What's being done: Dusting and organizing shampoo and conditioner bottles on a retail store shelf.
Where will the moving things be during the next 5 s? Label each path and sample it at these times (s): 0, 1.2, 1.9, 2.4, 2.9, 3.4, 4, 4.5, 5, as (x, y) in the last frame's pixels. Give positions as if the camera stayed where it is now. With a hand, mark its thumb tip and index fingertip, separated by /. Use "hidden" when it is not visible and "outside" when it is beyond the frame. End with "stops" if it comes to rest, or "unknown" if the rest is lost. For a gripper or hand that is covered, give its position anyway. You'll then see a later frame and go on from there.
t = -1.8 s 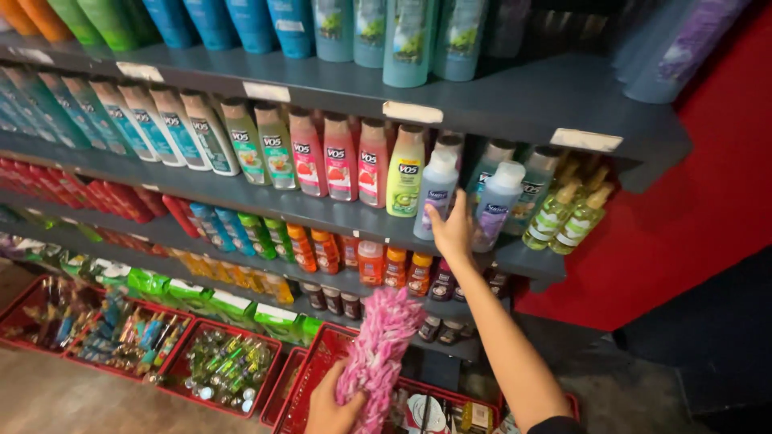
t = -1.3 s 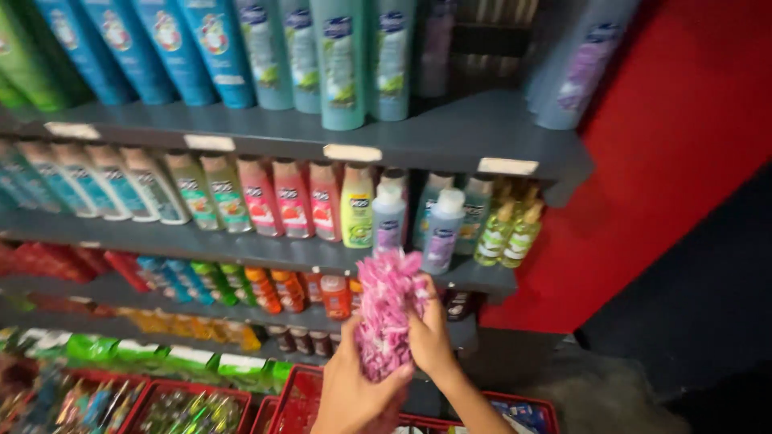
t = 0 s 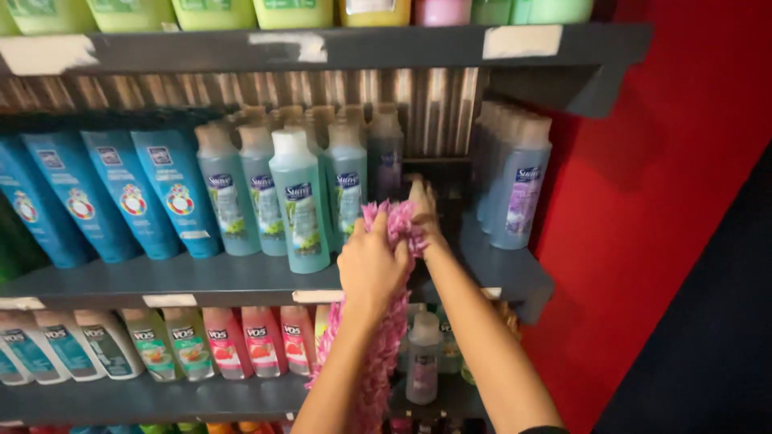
pink fluffy duster: (368, 319) outside outside outside outside outside outside outside outside
lavender Suave bottle: (386, 154) (449, 417) outside outside outside outside (292, 360) (293, 341) (289, 355)
left hand: (400, 242)/(383, 211) outside outside/(349, 430) outside outside outside (277, 386)/(268, 363) (290, 381)/(276, 366) (289, 404)/(275, 387)
right hand: (399, 194)/(411, 182) outside outside outside outside outside (312, 383)/(314, 365) (301, 377)/(316, 354) (306, 415)/(314, 389)

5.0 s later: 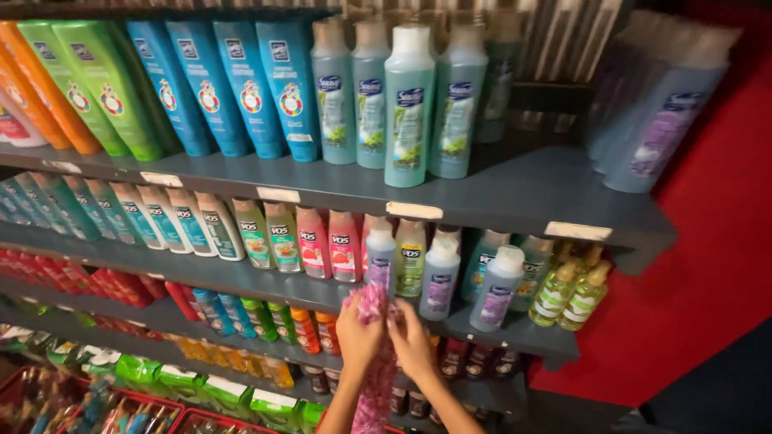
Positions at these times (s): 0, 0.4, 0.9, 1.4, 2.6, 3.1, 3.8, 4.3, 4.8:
pink fluffy duster: (376, 362) (468, 332) (462, 311) (468, 279) (269, 293) (239, 275) (233, 275) (245, 272) (245, 272)
left hand: (379, 304)/(368, 288) (472, 311)/(455, 273) (472, 258)/(461, 221) (487, 205)/(480, 177) (269, 297)/(230, 299) (271, 298)/(223, 287) (261, 296)/(216, 294) (314, 304)/(274, 285) (464, 319)/(462, 295)
right hand: (390, 316)/(398, 297) (484, 315)/(488, 289) (582, 254)/(581, 241) (565, 217)/(564, 198) (341, 328)/(336, 293) (308, 295)/(305, 284) (318, 294)/(308, 277) (362, 316)/(365, 295) (490, 330)/(507, 303)

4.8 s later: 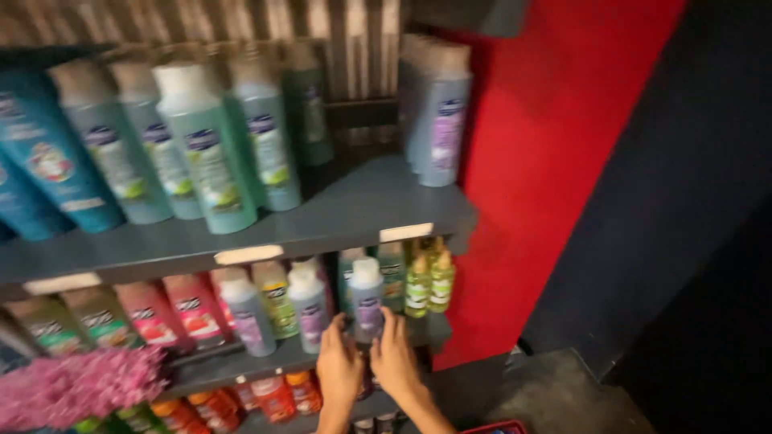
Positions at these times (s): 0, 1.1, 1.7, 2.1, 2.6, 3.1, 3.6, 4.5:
lavender Suave bottle: (367, 300) (424, 221) (376, 119) (369, 105) (372, 89) (377, 86) stops
left hand: (351, 338)/(342, 316) (416, 274)/(393, 238) (375, 159)/(356, 136) (364, 140)/(351, 123) (370, 121)/(357, 108) (375, 121)/(360, 100) (351, 146)/(344, 145) (314, 339)/(295, 322)
right hand: (377, 338)/(385, 307) (428, 272)/(438, 242) (383, 159)/(396, 140) (370, 139)/(377, 126) (370, 135)/(372, 108) (368, 138)/(374, 107) (366, 122)/(366, 118) (321, 334)/(337, 310)

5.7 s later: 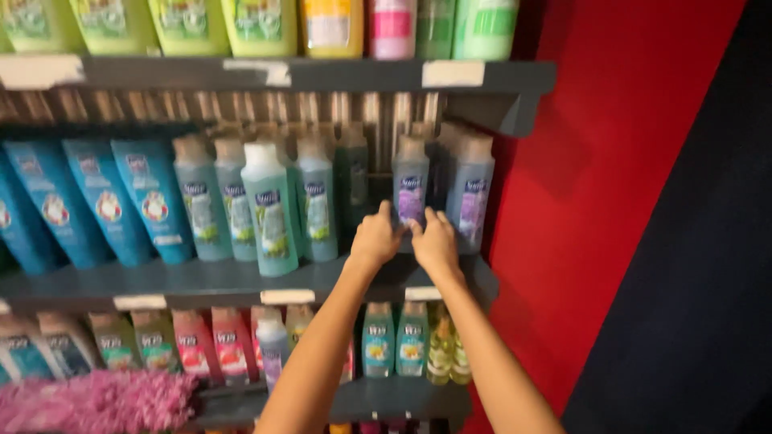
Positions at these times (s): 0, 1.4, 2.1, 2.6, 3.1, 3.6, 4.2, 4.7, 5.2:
lavender Suave bottle: (410, 187) (421, 172) (406, 180) (406, 180) (406, 180) (406, 180) hidden hidden hidden
lavender Suave bottle: (273, 350) (273, 350) (273, 350) (273, 356) (317, 359) (426, 231) (421, 194) (419, 177) (421, 172)
left hand: (408, 224)/(387, 208) (412, 209)/(403, 196) (314, 315)/(318, 305) (267, 376)/(254, 357) (313, 382)/(293, 355) (407, 284)/(391, 231) (413, 223)/(400, 191) (411, 206)/(401, 183) (412, 202)/(400, 173)
right hand: (411, 220)/(426, 207) (416, 232)/(416, 200) (365, 318)/(359, 315) (290, 393)/(296, 364) (326, 386)/(338, 370) (433, 273)/(441, 260) (419, 228)/(439, 204) (422, 229)/(417, 210) (420, 222)/(417, 209)

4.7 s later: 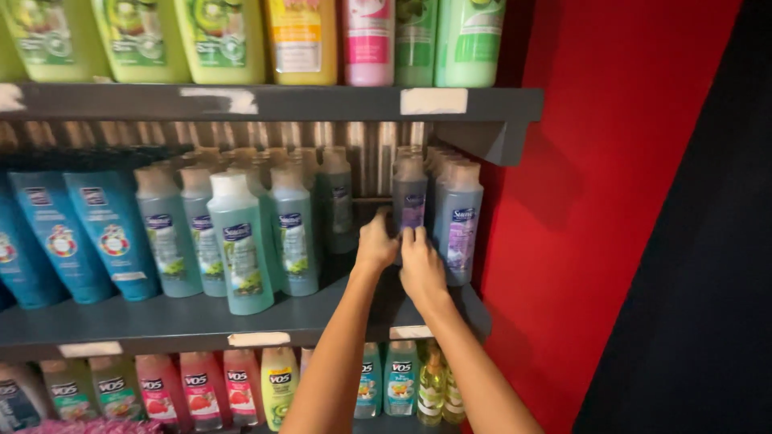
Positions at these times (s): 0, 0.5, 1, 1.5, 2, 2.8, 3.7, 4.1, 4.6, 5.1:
lavender Suave bottle: (458, 225) (458, 225) (458, 225) (458, 225) (458, 225) (450, 225) (422, 213) stops
left hand: (402, 231)/(391, 207) (403, 227)/(390, 196) (402, 233)/(389, 206) (371, 301)/(360, 290) (378, 334)/(363, 308) (439, 272)/(423, 244) (419, 263)/(402, 252) (418, 260)/(402, 247) (417, 255)/(401, 241) (416, 256)/(398, 242)
right hand: (413, 257)/(408, 237) (411, 249)/(408, 236) (410, 251)/(408, 239) (412, 308)/(408, 296) (424, 353)/(420, 319) (448, 281)/(463, 257) (431, 269)/(441, 258) (430, 267)/(442, 257) (429, 262)/(440, 255) (451, 251)/(471, 230)

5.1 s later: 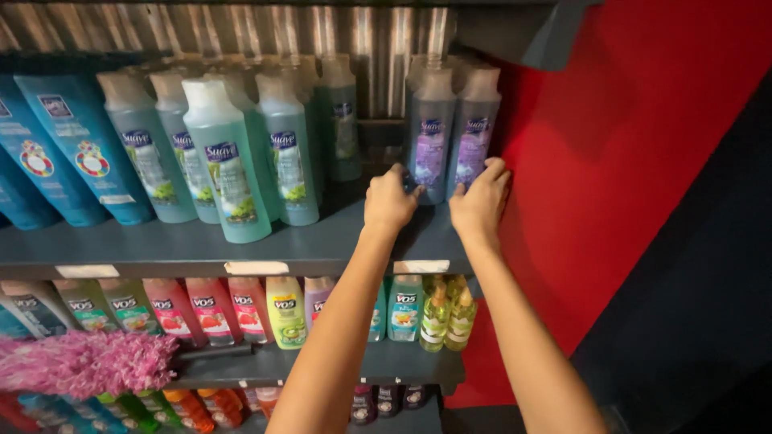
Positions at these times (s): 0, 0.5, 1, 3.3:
lavender Suave bottle: (429, 137) (430, 141) (412, 154) (412, 154)
green Suave bottle: (341, 119) (341, 119) (341, 119) (427, 408)
left hand: (422, 190)/(404, 174) (424, 192)/(398, 168) (366, 343)/(352, 305) unknown
right hand: (462, 185)/(487, 162) (463, 181)/(495, 156) (384, 232)/(381, 225) outside/(405, 416)

